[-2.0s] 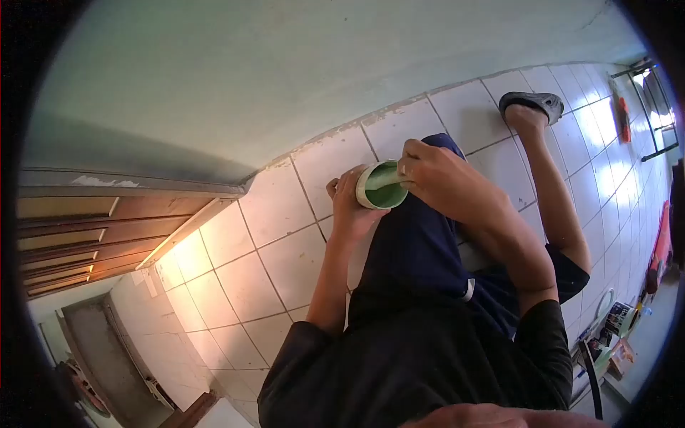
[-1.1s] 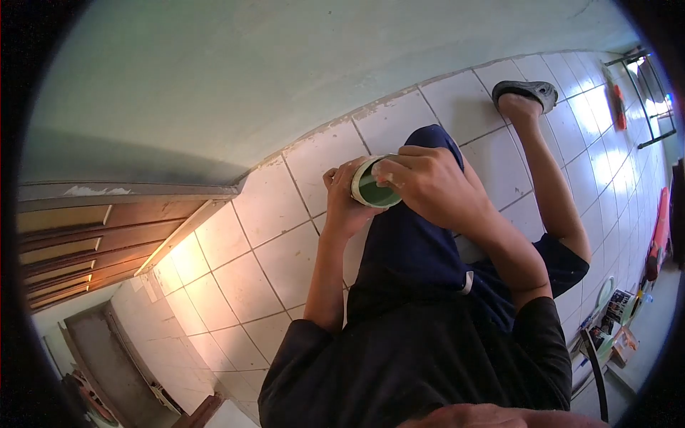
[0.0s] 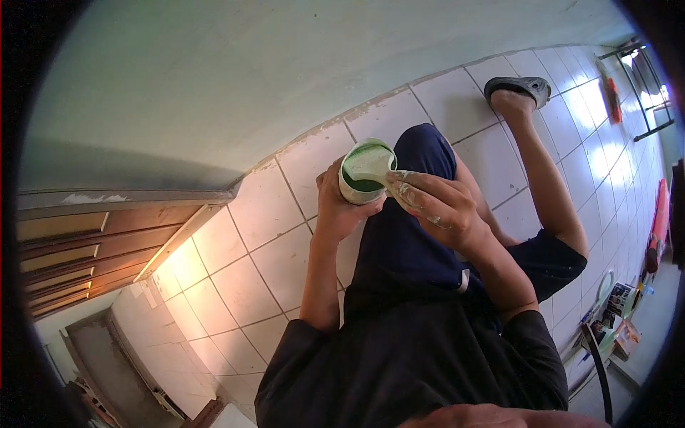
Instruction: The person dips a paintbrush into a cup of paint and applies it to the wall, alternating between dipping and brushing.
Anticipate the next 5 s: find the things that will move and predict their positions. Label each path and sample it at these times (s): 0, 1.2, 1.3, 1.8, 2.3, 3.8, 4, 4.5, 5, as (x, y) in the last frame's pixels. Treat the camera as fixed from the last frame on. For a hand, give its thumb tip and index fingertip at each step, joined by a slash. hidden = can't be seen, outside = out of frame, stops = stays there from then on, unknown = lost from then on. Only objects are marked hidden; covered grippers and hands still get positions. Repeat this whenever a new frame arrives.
white cup of green paint: (366, 173) (366, 174) (366, 175) (354, 168) (353, 160) (304, 180) (304, 180) (292, 197) (271, 223)
paint-covered flat paintbrush: (387, 178) (388, 187) (388, 187) (394, 173) (407, 129) (328, 120) (353, 86) (374, 78) (365, 78)
left hand: (381, 204)/(357, 160) (379, 202)/(355, 158) (378, 203)/(355, 161) (371, 195)/(345, 156) (371, 188)/(339, 150) (328, 195)/(298, 175) (327, 192)/(297, 175) (318, 201)/(290, 188) (297, 221)/(269, 214)
right hand: (401, 207)/(399, 186) (401, 216)/(403, 202) (403, 215)/(405, 203) (413, 192)/(423, 183) (439, 132)/(431, 131) (340, 124)/(336, 140) (368, 89)/(361, 104) (372, 80)/(366, 89) (377, 82)/(372, 79)

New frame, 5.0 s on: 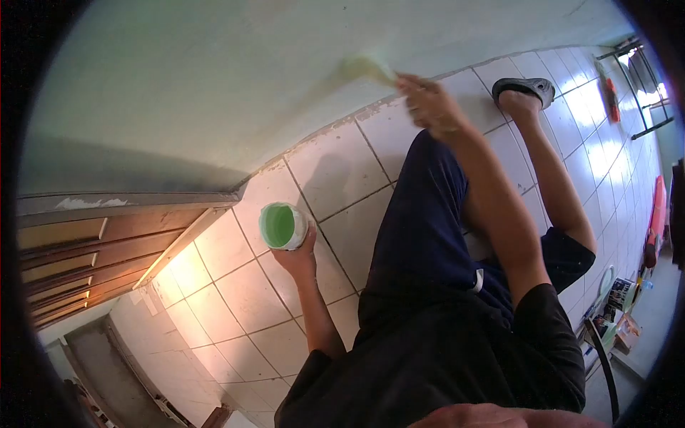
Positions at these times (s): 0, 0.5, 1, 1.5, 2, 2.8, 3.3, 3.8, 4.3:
white cup of green paint: (284, 227) (306, 212) (328, 197) (331, 204) (334, 199) (343, 192) (339, 209) (338, 198) (345, 194)
paint-covered flat paintbrush: (385, 77) (477, 55) (459, 67) (322, 107) (468, 51) (498, 61) (297, 128) (488, 56) (434, 79)
left hand: (312, 223)/(281, 217) (336, 213)/(310, 202) (359, 201)/(329, 185) (358, 210)/(331, 193) (362, 207)/(334, 189) (373, 202)/(348, 181) (369, 209)/(338, 191) (365, 205)/(340, 189) (372, 202)/(345, 182)
right hand: (399, 81)/(391, 78) (479, 52)/(471, 57) (464, 70)/(457, 74) (330, 125)/(323, 119) (476, 53)/(468, 52) (498, 57)/(494, 62) (302, 134)/(299, 132) (494, 54)/(487, 55) (438, 86)/(429, 81)

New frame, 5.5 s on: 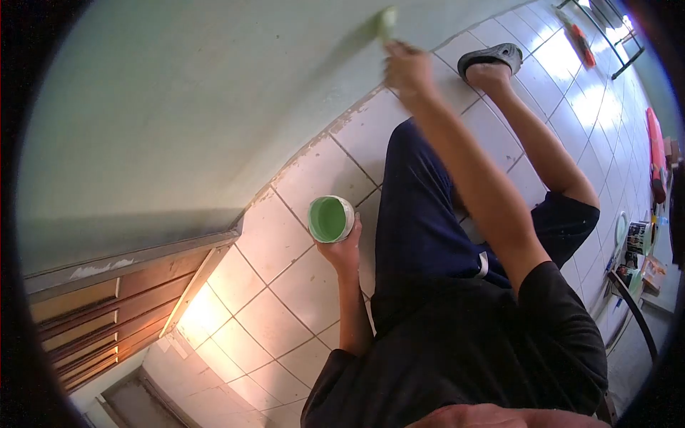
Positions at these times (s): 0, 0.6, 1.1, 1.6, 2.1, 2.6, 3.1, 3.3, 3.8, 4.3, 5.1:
white cup of green paint: (331, 219) (328, 216) (331, 220) (335, 209) (344, 203) (333, 213) (333, 216) (339, 218) (331, 214) (329, 208) (319, 217)
paint-covered flat paintbrush: (387, 40) (402, 33) (280, 136) (469, 14) (334, 87) (405, 33) (301, 83) (247, 166) (466, 22) (317, 95) (325, 141)
left hand: (356, 219)/(326, 210) (356, 217)/(325, 209) (362, 214)/(331, 203) (363, 210)/(332, 198) (372, 206)/(345, 194) (358, 217)/(326, 205) (359, 220)/(323, 209) (363, 218)/(326, 206) (358, 218)/(323, 206) (357, 210)/(323, 200) (345, 214)/(317, 207)
right hand: (384, 42)/(378, 44) (404, 35)/(401, 36) (294, 133)/(297, 142) (469, 10)/(463, 13) (342, 101)/(337, 101) (411, 34)/(404, 36) (290, 101)/(294, 97) (266, 165)/(267, 159) (457, 15)/(454, 18) (332, 106)/(326, 103) (334, 152)/(329, 150)

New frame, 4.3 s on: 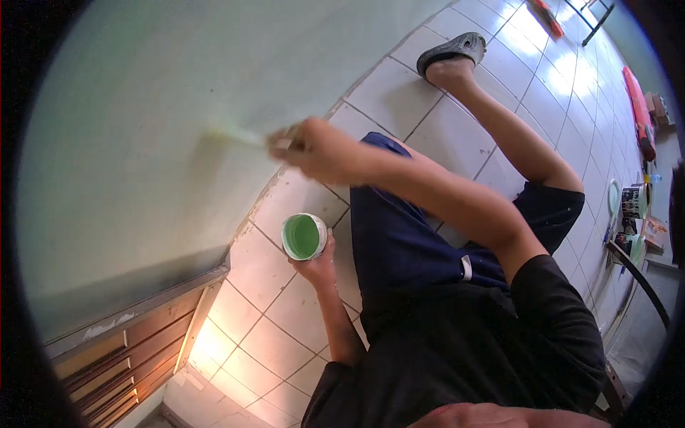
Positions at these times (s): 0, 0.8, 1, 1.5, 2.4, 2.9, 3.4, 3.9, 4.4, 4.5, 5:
white cup of green paint: (304, 236) (295, 247) (300, 236) (338, 195) (332, 233) (330, 238) (332, 232) (329, 230) (329, 225) (330, 224) (338, 213)
paint-covered flat paintbrush: (260, 140) (284, 176) (340, 168) (410, 147) (346, 236) (333, 241) (332, 233) (330, 234) (332, 230) (333, 227) (344, 221)
left hand: (331, 234)/(297, 229) (319, 241)/(292, 237) (327, 240)/(290, 226) (354, 210)/(317, 185) (338, 233)/(308, 223) (341, 238)/(308, 224) (344, 231)/(312, 213) (344, 230)/(308, 215) (348, 226)/(310, 208) (350, 225)/(311, 206) (361, 214)/(318, 197)
right hand: (275, 151)/(272, 145) (294, 186)/(291, 184) (347, 172)/(342, 181) (421, 145)/(412, 151) (356, 244)/(351, 233) (349, 252)/(340, 244) (345, 244)/(331, 230) (346, 246)/(329, 234) (338, 236)/(327, 223) (338, 233)/(328, 216) (351, 231)/(352, 216)

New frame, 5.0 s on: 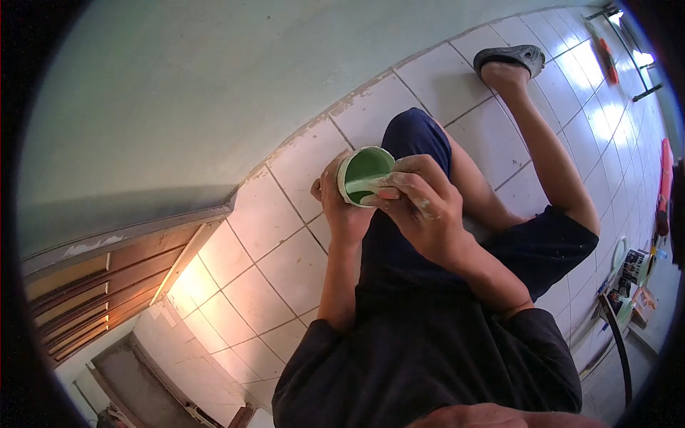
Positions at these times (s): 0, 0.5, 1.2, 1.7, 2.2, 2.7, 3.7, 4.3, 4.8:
white cup of green paint: (365, 178) (367, 168) (357, 168) (354, 168) (356, 170) (354, 170) (355, 165) (351, 155) (342, 153)
paint-covered flat paintbrush: (377, 185) (388, 177) (387, 173) (391, 168) (396, 163) (392, 170) (395, 165) (414, 126) (400, 116)
left hand: (388, 185)/(349, 156) (390, 185)/(351, 152) (378, 188)/(338, 154) (376, 190)/(337, 154) (375, 188)/(336, 156) (375, 189)/(332, 156) (375, 182)/(330, 152) (370, 180)/(321, 147) (367, 178)/(314, 147)
right hand: (381, 198)/(388, 182) (390, 193)/(409, 179) (397, 187)/(420, 177) (404, 177)/(417, 169) (415, 168)/(436, 154) (390, 181)/(399, 166) (397, 178)/(405, 164) (446, 120)/(440, 123) (424, 114)/(419, 114)

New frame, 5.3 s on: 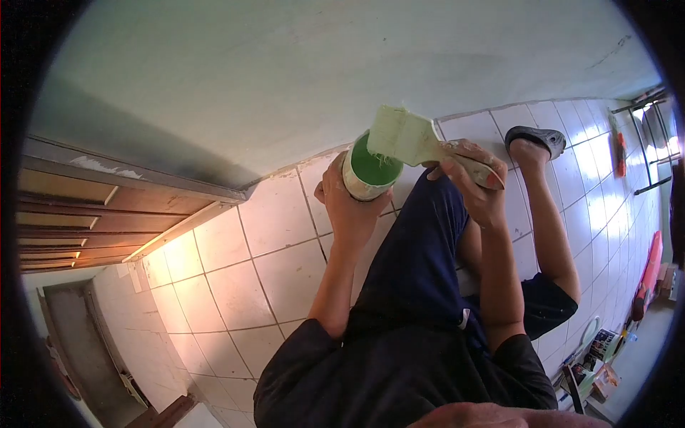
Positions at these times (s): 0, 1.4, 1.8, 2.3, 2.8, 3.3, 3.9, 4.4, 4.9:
white cup of green paint: (371, 168) (347, 160) (344, 174) (352, 181) (361, 180) (359, 184) (349, 198) (356, 187) (349, 209)
paint-covered flat paintbrush: (438, 150) (392, 96) (436, 84) (388, 89) (478, 75) (408, 87) (343, 91) (498, 61) (296, 100)
left hand: (389, 191)/(352, 152) (371, 174)/(334, 151) (367, 188)/(331, 163) (376, 194)/(341, 167) (386, 195)/(353, 168) (385, 196)/(353, 173) (383, 200)/(354, 178) (381, 200)/(352, 176) (386, 203)/(353, 179)
right hand: (444, 163)/(439, 150) (390, 103)/(402, 98) (433, 91)/(443, 87) (382, 99)/(389, 88) (470, 81)/(482, 79) (404, 98)/(411, 89) (337, 120)/(346, 88) (492, 58)/(497, 56) (295, 124)/(296, 88)

